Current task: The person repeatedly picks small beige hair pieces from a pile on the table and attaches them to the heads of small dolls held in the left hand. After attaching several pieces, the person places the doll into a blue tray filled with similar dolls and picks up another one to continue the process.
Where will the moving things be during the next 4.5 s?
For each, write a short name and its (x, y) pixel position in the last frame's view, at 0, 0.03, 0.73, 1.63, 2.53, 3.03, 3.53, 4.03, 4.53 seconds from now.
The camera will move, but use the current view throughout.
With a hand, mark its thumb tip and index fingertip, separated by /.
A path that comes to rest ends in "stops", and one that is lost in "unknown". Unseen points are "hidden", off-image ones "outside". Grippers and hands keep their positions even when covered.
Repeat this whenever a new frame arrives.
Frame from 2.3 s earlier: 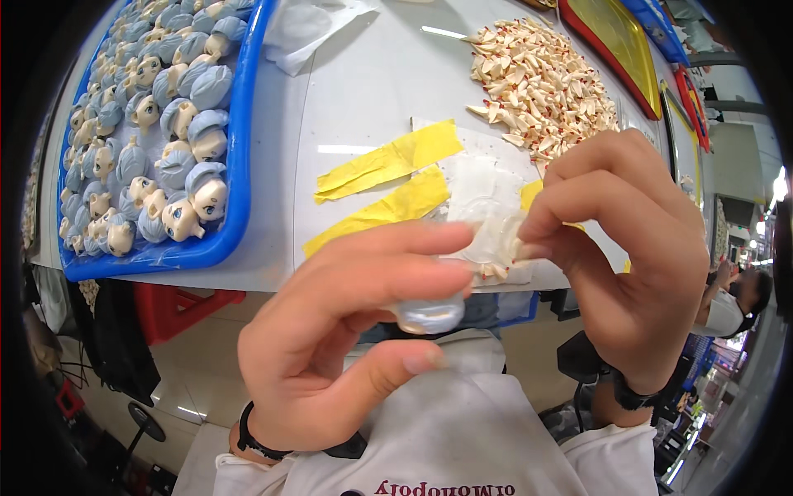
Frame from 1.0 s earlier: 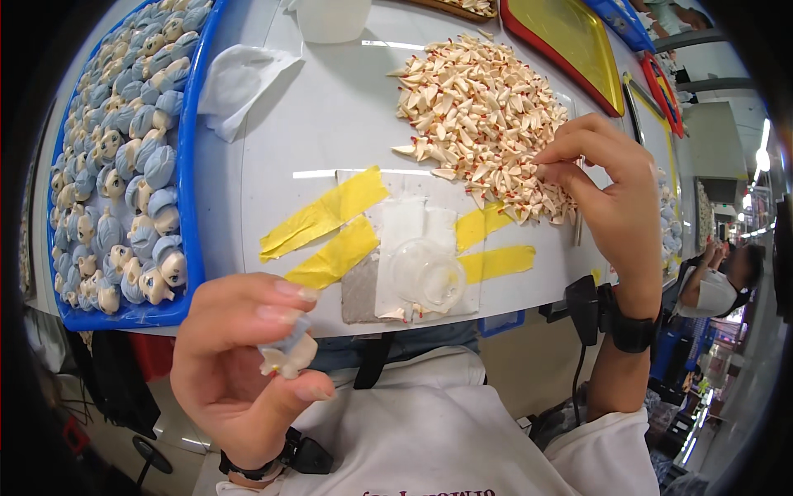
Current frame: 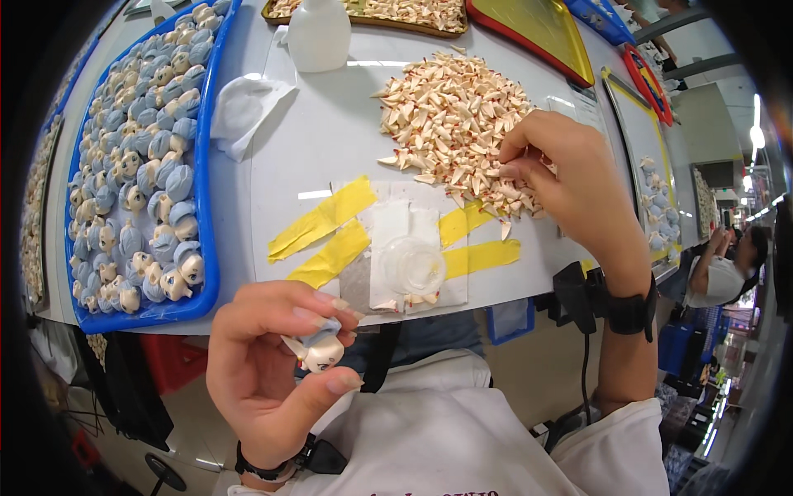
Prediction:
blue-haired doll head: (321, 348) (322, 347) (308, 338) (302, 334) (322, 325) (350, 351) (336, 346) (391, 355) hidden
small beige red-tipped piece: (295, 347) (296, 346) (281, 338) (275, 332) hidden hidden hidden hidden hidden
small beige red-tipped piece: hidden hidden hidden hidden (647, 263) (618, 250) (437, 265) (415, 349) hidden
left hand: (366, 385)/(302, 314) (363, 381)/(301, 314) (344, 380)/(284, 301) (337, 365)/(278, 299) (355, 364)/(285, 294) (360, 428)/(322, 348) (356, 379)/(311, 294) (419, 399)/(362, 296) (462, 392)/(475, 364)
right hand: (525, 161)/(523, 151) (526, 160)/(526, 152) (576, 168)/(570, 158) (645, 226)/(648, 217) (651, 265)/(658, 252) (610, 259)/(628, 248) (484, 268)/(471, 256) (431, 348)/(449, 333) (470, 417)/(509, 305)

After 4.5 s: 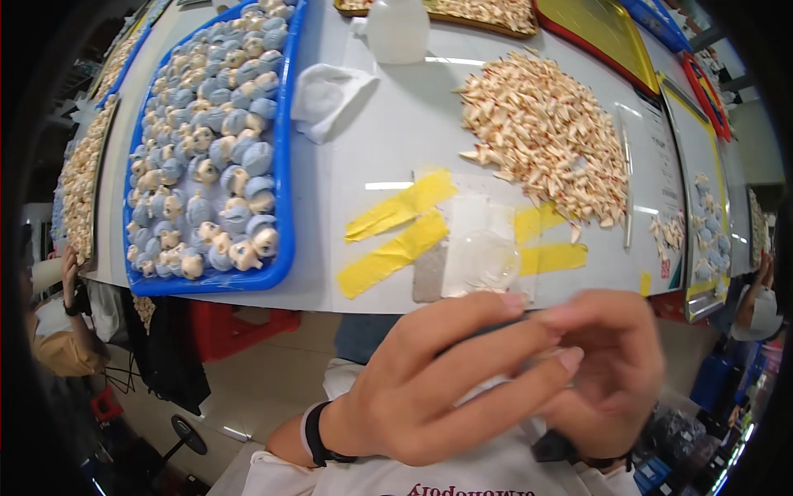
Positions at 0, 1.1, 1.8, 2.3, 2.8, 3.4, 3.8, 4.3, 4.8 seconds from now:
blue-haired doll head: hidden (340, 286) (401, 328) (403, 330) (421, 328) (442, 347) (446, 355) (425, 331) (426, 326)
small beige red-tipped piece: hidden (609, 195) (640, 178) (519, 256) (534, 259) (472, 347) (471, 356) (449, 340) hidden
small beige red-tipped piece: hidden hidden hidden hidden hidden hidden hidden (663, 240) (626, 242)
left hand: (516, 387)/(535, 358) (329, 323)/(298, 236) (417, 370)/(395, 274) (417, 365)/(387, 287) (418, 367)/(407, 295) (448, 406)/(418, 305) (451, 412)/(426, 318) (431, 397)/(396, 313) (439, 374)/(402, 293)
right hand: (523, 409)/(571, 306) (627, 202)/(628, 186) (648, 188)/(652, 177) (557, 261)/(551, 253) (554, 266)/(558, 257) (495, 333)/(504, 334) (499, 348)/(485, 357) (671, 252)/(677, 235) (706, 235)/(703, 224)

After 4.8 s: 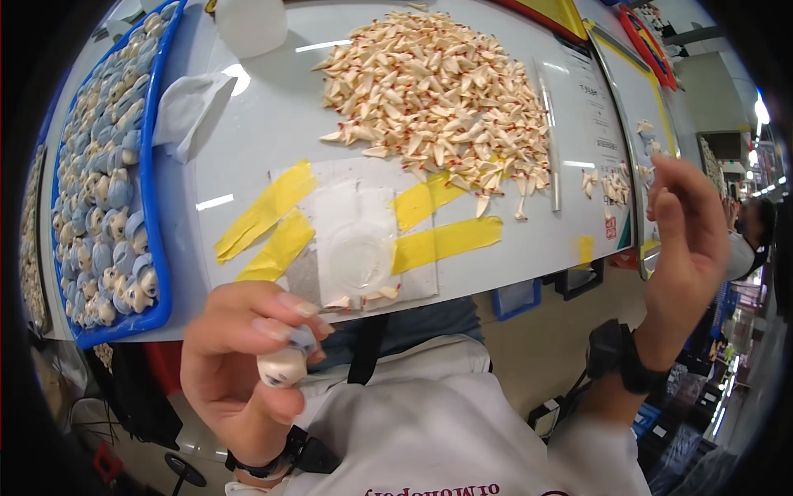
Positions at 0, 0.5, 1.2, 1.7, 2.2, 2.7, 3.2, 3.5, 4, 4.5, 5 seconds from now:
blue-haired doll head: (285, 357) (255, 358) (324, 373) (383, 389) (669, 203) hidden hidden hidden hidden hidden hidden
blue-haired doll head: hidden hidden hidden hidden hidden hidden (72, 254) (90, 320) (259, 357) (287, 345) (308, 357)
small beige red-tipped piece: (556, 207) (420, 237) (402, 389) (395, 392) hidden hidden hidden hidden hidden hidden hidden
small beige red-tipped piece: hidden hidden hidden hidden hidden hidden hidden hidden (498, 203) (399, 251) (381, 283)
left hand: (303, 413)/(259, 320) (282, 420)/(244, 321) (363, 444)/(314, 340) (413, 414)/(360, 367) (116, 305)/(82, 248) (101, 235)/(95, 199) (74, 258)/(65, 241) (105, 343)/(75, 301) (297, 399)/(247, 334) (306, 389)/(280, 315) (343, 416)/(304, 317)
right hand: (662, 189)/(656, 176) (450, 225)/(434, 210) (417, 373)/(414, 364) (406, 376)/(418, 386) (666, 204)/(667, 185) (614, 193)/(610, 174) (641, 185)/(644, 172) (615, 234)/(621, 217) (498, 211)/(528, 176) (423, 256)/(432, 232) (403, 277)/(399, 259)

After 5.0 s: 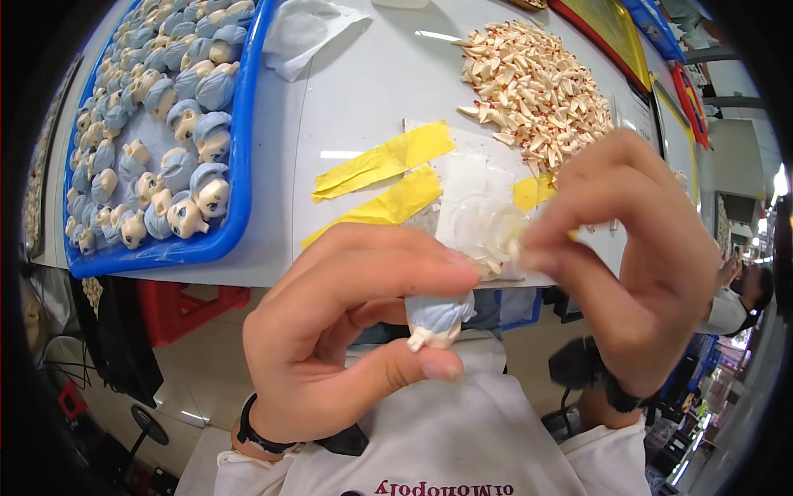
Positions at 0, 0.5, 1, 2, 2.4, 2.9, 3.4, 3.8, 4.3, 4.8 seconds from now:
blue-haired doll head: (437, 316) (478, 359) (368, 298) (369, 301) (356, 295) (372, 303) (384, 297) (374, 306) (402, 305) (403, 299)
small beige red-tipped piece: (517, 252) (499, 353) (351, 304) (346, 306) (333, 303) (350, 312) (356, 294) (394, 297) (441, 300) (443, 294)
small beige red-tipped piece: hidden hidden hidden (579, 157) (632, 156) (668, 242) (625, 262) (625, 244) (620, 226) (517, 226)
left hand: (465, 382)/(442, 272) (480, 378)/(474, 320) (426, 340)/(374, 250) (414, 333)/(364, 266) (409, 341)/(340, 264) (417, 339)/(363, 276) (426, 350)/(341, 254) (413, 391)/(351, 303) (431, 345)/(373, 247) (437, 345)/(365, 223)
right hand: (530, 251)/(550, 231) (485, 350)/(530, 340) (589, 171)/(588, 152) (593, 164)/(594, 152) (637, 164)/(645, 156) (668, 248)/(675, 240) (629, 273)/(616, 242) (623, 251)/(613, 222) (613, 235)/(623, 203) (550, 241)/(559, 223)

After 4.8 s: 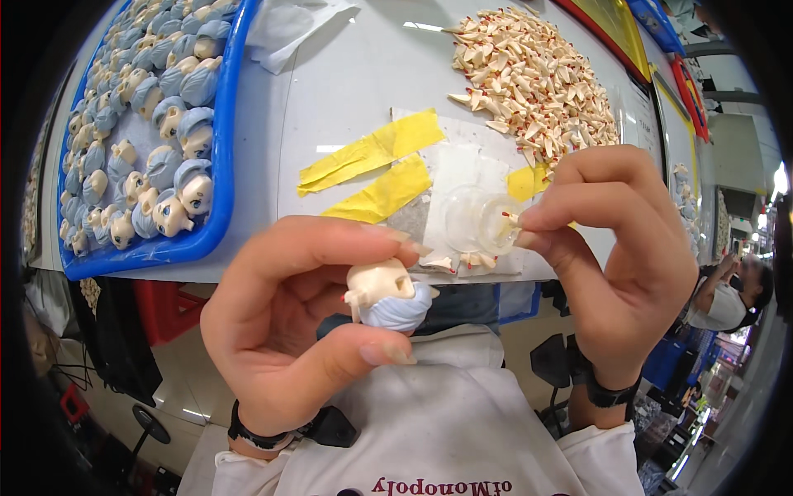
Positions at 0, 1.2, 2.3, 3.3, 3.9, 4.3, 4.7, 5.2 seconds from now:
blue-haired doll head: (389, 298) (525, 336) hidden hidden hidden hidden hidden hidden
blue-haired doll head: hidden hidden (137, 147) (381, 310) (379, 286) (412, 302) (450, 311) (475, 369)
small beige red-tipped piece: (513, 219) (546, 339) hidden hidden hidden hidden hidden hidden
small beige red-tipped piece: hidden hidden hidden (599, 211) (519, 226) (509, 222) (534, 359) (494, 379)
left hand: (423, 348)/(351, 217) (508, 348)/(549, 326) (131, 159)/(129, 130) (398, 396)/(361, 250) (434, 328)/(394, 247) (439, 356)/(399, 248) (476, 368)/(446, 257) (477, 383)/(461, 327)
right hand: (548, 234)/(557, 215) (497, 430)/(538, 284) (649, 200)/(651, 191) (608, 209)/(615, 192) (549, 222)/(560, 205) (536, 212)/(543, 198) (529, 344)/(568, 328) (521, 340)/(530, 353)

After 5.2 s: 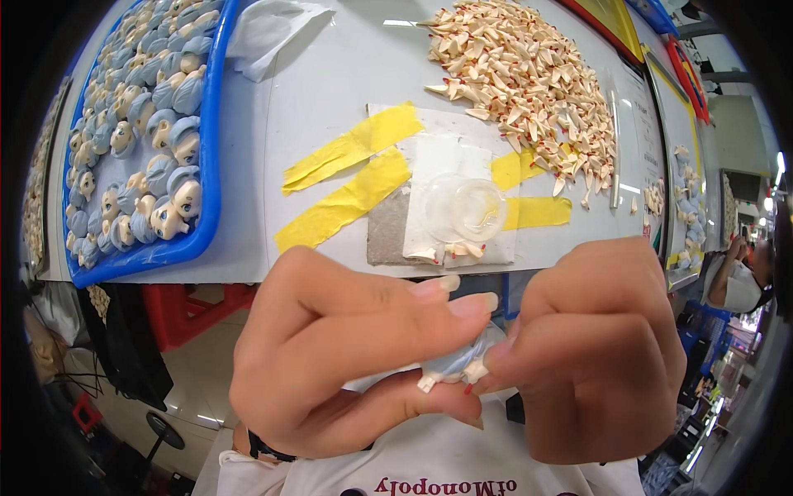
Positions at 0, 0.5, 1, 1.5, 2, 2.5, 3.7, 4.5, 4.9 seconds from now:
blue-haired doll head: (456, 360) (427, 316) (373, 279) (378, 285) (391, 317) (380, 326) hidden hidden hidden
small beige red-tipped piece: (476, 371) (448, 331) (377, 304) (378, 309) (355, 340) (355, 325) hidden hidden hidden
small beige red-tipped piece: hidden hidden (567, 145) (604, 98) (624, 234) (499, 216) hidden hidden hidden
left hand: (461, 375)/(438, 316) (460, 380)/(405, 271) (416, 324)/(348, 234) (414, 326)/(352, 236) (438, 386)/(373, 281) (420, 388)/(387, 309) (515, 376)/(512, 313) (117, 179)/(115, 153) (122, 160)/(124, 141)
right hand: (507, 330)/(509, 342) (591, 241)/(621, 199) (589, 143)/(589, 131) (619, 109)/(616, 97) (629, 244)/(642, 219) (543, 218)/(541, 206) (502, 372)/(540, 265) (611, 180)/(610, 152) (604, 166)/(603, 159)

